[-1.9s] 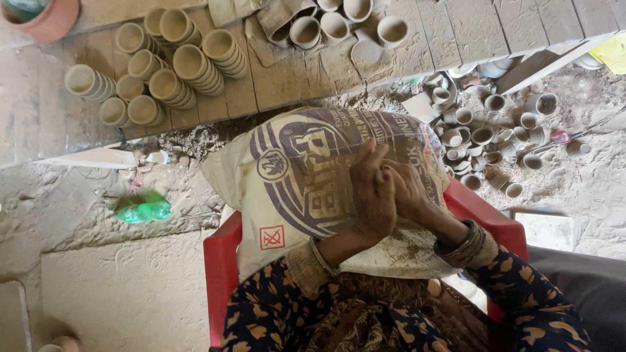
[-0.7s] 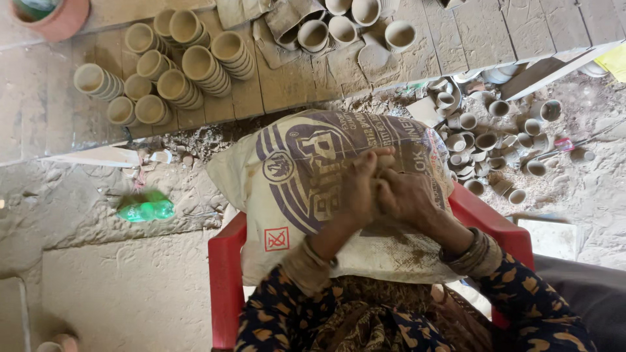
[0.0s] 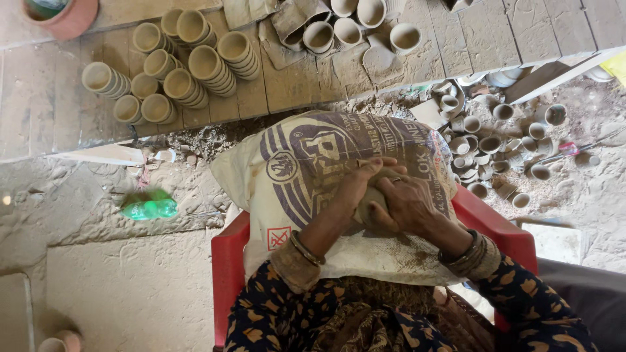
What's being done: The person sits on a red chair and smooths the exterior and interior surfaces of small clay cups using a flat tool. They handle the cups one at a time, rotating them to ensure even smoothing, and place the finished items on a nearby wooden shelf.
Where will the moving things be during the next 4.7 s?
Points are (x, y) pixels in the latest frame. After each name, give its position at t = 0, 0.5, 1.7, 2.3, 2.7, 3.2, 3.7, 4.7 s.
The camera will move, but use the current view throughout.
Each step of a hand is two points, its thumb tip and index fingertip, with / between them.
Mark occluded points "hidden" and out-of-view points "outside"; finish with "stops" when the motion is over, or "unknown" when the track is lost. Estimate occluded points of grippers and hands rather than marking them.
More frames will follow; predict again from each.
flat beige sanding sheet: (370, 200) (385, 163) (332, 153) (354, 163) (353, 160) (381, 155) (371, 157) (367, 158)
small ribbed clay cup: hidden hidden (392, 143) (386, 163) (390, 156) (395, 163) stops
left hand: (371, 153)/(389, 154) (371, 153)/(388, 157) (319, 151)/(331, 130) (334, 162)/(358, 135) (337, 157)/(357, 137) (386, 186)/(373, 149) (375, 160)/(371, 136) (382, 166)/(382, 146)
right hand: (374, 203)/(376, 187) (385, 192)/(376, 189) (407, 165)/(396, 130) (386, 181)/(388, 159) (398, 177)/(394, 165) (389, 174)/(385, 172) (385, 179)/(379, 168) (386, 189)/(385, 182)

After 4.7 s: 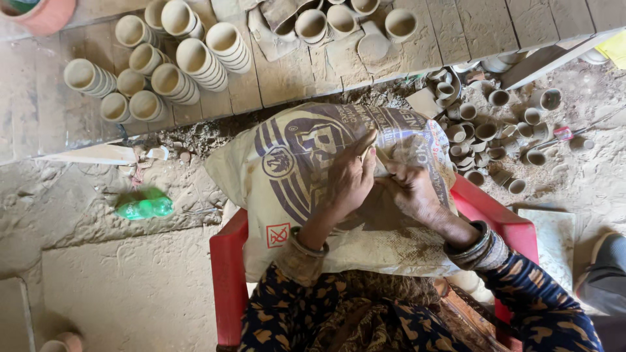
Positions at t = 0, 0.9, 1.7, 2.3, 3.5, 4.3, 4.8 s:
flat beige sanding sheet: (366, 147) (335, 141) (376, 162) (395, 166) (333, 147) (382, 144) (279, 142)
small ribbed clay cup: (389, 152) (382, 150) (391, 148) (406, 144) (396, 145) (401, 157) (364, 146)
left hand: (382, 155)/(381, 135) (322, 137)/(339, 113) (383, 170)/(360, 135) (404, 177)/(389, 141) (325, 158)/(331, 129) (388, 151)/(379, 127) (260, 129)/(276, 109)
right hand: (384, 177)/(383, 171) (394, 170)/(390, 159) (387, 166)/(388, 165) (406, 154)/(403, 150) (416, 155)/(404, 142) (396, 173)/(388, 167) (376, 170)/(366, 159)

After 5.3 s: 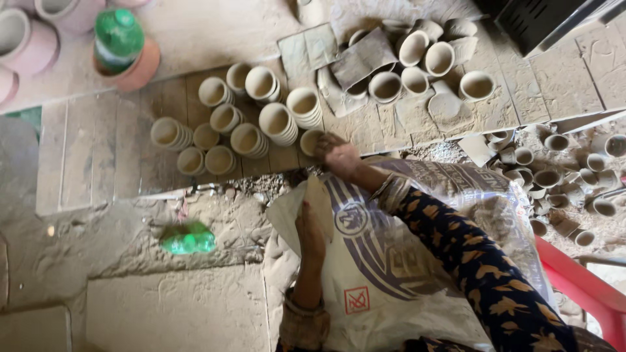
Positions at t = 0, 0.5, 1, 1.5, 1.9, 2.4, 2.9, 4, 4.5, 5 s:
flat beige sanding sheet: (305, 210) (300, 211) (353, 204) (422, 233) (445, 224) (501, 237) hidden hidden hidden hidden
small ribbed clay cup: (385, 87) (380, 88) (392, 180) (443, 210) (531, 231) (522, 231) (511, 230) hidden hidden hidden
left hand: (303, 205)/(312, 192) (302, 205)/(314, 196) (332, 199)/(344, 185) (401, 199)/(411, 188) (450, 248)/(437, 200) (490, 260)/(499, 230) (466, 197)/(437, 181) (506, 256)/(500, 227) (491, 229)/(487, 208) (440, 227)/(435, 237)
right hand: (325, 157)/(314, 148) (391, 101)/(382, 96) (410, 163)/(388, 159) (440, 196)/(436, 184) (500, 205)/(467, 224) (492, 190)/(462, 215) (471, 223)/(468, 204) (469, 229)/(458, 231) (460, 224)/(451, 218) (500, 234)/(491, 250)

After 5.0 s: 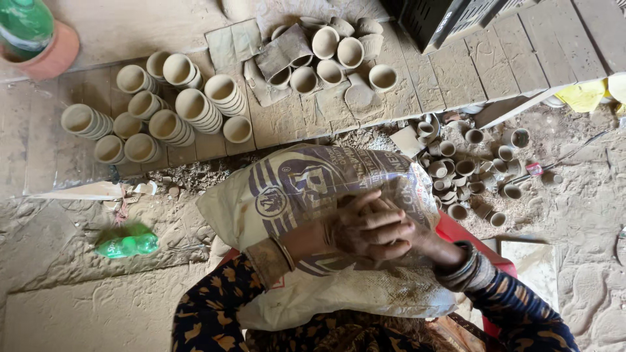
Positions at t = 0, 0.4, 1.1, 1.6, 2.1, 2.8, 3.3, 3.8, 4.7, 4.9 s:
flat beige sanding sheet: hidden (370, 216) hidden hidden (364, 200) (355, 216) (368, 204) (331, 185) (385, 209) (375, 200)
small ribbed clay cup: hidden (379, 199) hidden hidden (375, 194) (366, 199) (377, 199) (395, 191) (395, 187) (388, 189)
left hand: (347, 197)/(339, 204) (353, 182)/(374, 176) (371, 190)/(383, 174) (407, 244)/(414, 220) (368, 183)/(372, 167) (349, 177)/(368, 172) (360, 178)/(378, 175) (316, 160)/(331, 151) (381, 197)/(393, 201) (385, 198)/(386, 189)
right hand: (400, 201)/(391, 214) (373, 204)/(369, 196) (373, 202)/(368, 197) (399, 202)/(386, 216) (370, 206)/(364, 192) (365, 209)/(358, 194) (367, 209)/(368, 194) (412, 166)/(381, 175) (407, 180)/(391, 171) (386, 178)/(381, 172)

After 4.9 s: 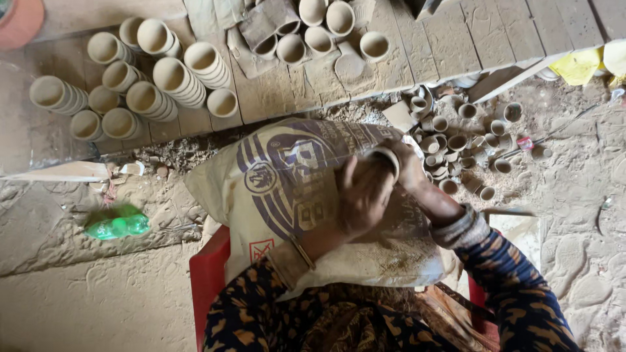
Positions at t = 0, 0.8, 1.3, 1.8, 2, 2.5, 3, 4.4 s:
flat beige sanding sheet: (372, 176) (359, 175) (369, 189) (349, 158) (379, 183) (372, 166) (352, 155) (388, 183)
left hand: (382, 173)/(383, 164) (389, 183)/(390, 180) (388, 174)/(387, 160) (376, 179)/(378, 171) (392, 189)/(394, 181) (386, 168)/(391, 169) (373, 182)/(376, 179) (391, 183)/(399, 171)
right hand: (382, 153)/(377, 146) (380, 160)/(381, 151) (389, 141)/(378, 138) (381, 157)/(378, 146) (390, 153)/(381, 147) (390, 147)/(377, 142) (387, 149)/(374, 155) (393, 157)/(387, 146)

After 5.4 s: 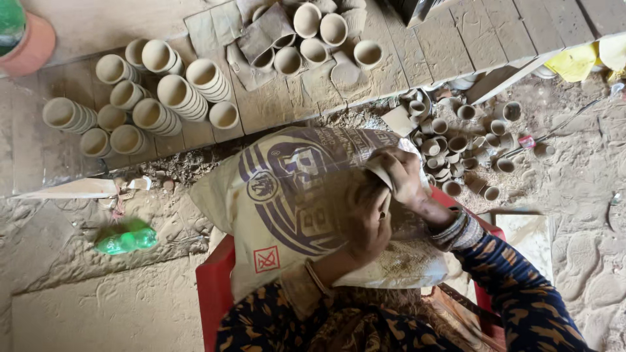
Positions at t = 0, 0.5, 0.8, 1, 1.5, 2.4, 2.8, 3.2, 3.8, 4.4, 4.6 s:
flat beige sanding sheet: (381, 196) (364, 182) (346, 172) (347, 172) (368, 183) (367, 188) (338, 182) (310, 168) (315, 175) (354, 180) (385, 186)
small ribbed clay cup: (382, 170) (376, 165) (375, 179) (381, 177) (374, 164) (386, 160) (354, 171) (368, 153) (395, 169) (388, 173) (387, 169)
left hand: (382, 192)/(382, 179) (378, 186)/(378, 173) (380, 205)/(379, 182) (374, 193)/(373, 176) (381, 186)/(381, 176) (356, 183)/(355, 170) (307, 163)/(324, 149) (298, 164)/(310, 150) (304, 177)/(313, 161) (391, 198)/(395, 180) (388, 192)/(384, 170)
right hand: (381, 161)/(369, 159) (381, 153)/(368, 153) (374, 168)/(370, 156) (375, 162)/(370, 157) (381, 155)/(370, 150) (386, 148)/(382, 138) (358, 175)/(353, 157) (383, 145)/(367, 144) (406, 141)/(372, 155) (393, 156)/(375, 154) (391, 155)/(381, 149)

